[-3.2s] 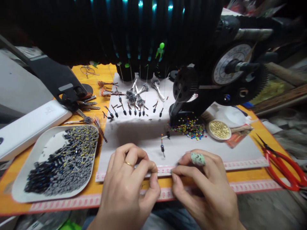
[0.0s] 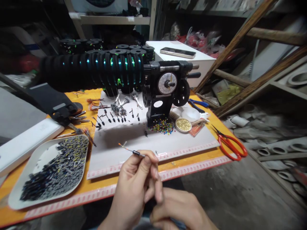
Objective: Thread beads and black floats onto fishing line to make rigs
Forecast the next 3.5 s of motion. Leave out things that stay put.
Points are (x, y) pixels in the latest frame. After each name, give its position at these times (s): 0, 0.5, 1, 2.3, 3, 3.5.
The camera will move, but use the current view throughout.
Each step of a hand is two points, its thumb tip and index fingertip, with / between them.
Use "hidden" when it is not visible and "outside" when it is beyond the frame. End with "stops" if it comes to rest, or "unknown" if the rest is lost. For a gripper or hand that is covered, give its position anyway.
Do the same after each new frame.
red-handled scissors: (229, 143) (226, 145) (195, 208) (166, 201) (182, 209) (222, 146)
fishing line rig with black float: (136, 153) (134, 156) (131, 157) (131, 158) (128, 156) (126, 157)
left hand: (173, 153)/(176, 162) (168, 158)/(177, 165) (167, 159)/(178, 163) (167, 162)/(175, 166) (163, 158)/(172, 161) (161, 159)/(169, 164)

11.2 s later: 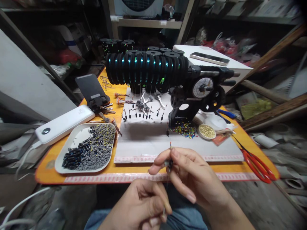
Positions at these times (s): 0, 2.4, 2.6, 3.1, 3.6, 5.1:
fishing line rig with black float: (170, 164) hidden hidden hidden (158, 139) (157, 139)
left hand: (186, 199)/(186, 217) (100, 177)/(113, 172) (105, 161)/(112, 158) (113, 156)/(115, 160) (119, 159)/(117, 165) (167, 183)/(163, 174)

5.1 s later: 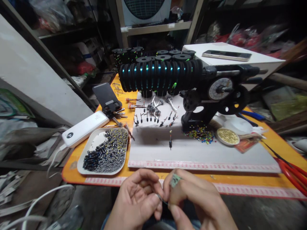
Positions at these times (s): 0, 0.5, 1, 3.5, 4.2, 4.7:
fishing line rig with black float: (170, 144) (169, 144) (164, 139) (156, 141) (169, 145) (163, 143)
small metal swivel: (161, 199) (159, 193) hidden (178, 183) (182, 187) (178, 186)
right hand: (195, 195)/(197, 218) (191, 192)/(183, 201) (191, 183)/(188, 192) (207, 182)/(208, 183) (206, 187)/(207, 193) (203, 188)/(202, 193)

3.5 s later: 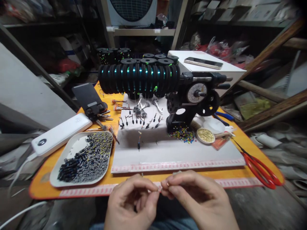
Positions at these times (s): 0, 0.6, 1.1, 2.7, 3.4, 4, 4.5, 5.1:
fishing line rig with black float: (139, 146) (152, 149) (146, 147) (141, 149) (150, 152) (150, 153) (145, 153) (153, 150)
small metal swivel: (160, 188) (164, 192) (159, 192) hidden (154, 189) (149, 186) (150, 186) (154, 179)
right hand: (188, 183)/(188, 185) (187, 189)/(187, 195) (184, 190)/(182, 196) unknown

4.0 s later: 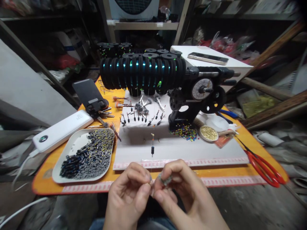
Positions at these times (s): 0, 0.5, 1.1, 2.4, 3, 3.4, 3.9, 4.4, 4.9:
fishing line rig with black float: (153, 150) (148, 150) (155, 147) (166, 146) (169, 144) (165, 143) (161, 146) (146, 145) (147, 137)
small metal swivel: (152, 183) (152, 183) (156, 177) (175, 168) hidden hidden hidden hidden hidden
left hand: (171, 178)/(167, 186) (173, 179)/(167, 185) (170, 182)/(178, 184) (180, 158)/(183, 169) (197, 162)/(222, 154) (200, 165)/(220, 150) (181, 162)/(194, 168) (173, 162)/(182, 169) (174, 155)/(180, 159)
right hand: (175, 190)/(181, 184) (172, 184)/(182, 180) (173, 182)/(179, 166) (206, 178)/(205, 178) (226, 170)/(235, 169) (213, 161)/(220, 157) (204, 160)/(217, 163) (203, 167)/(202, 181) (208, 161)/(214, 167)

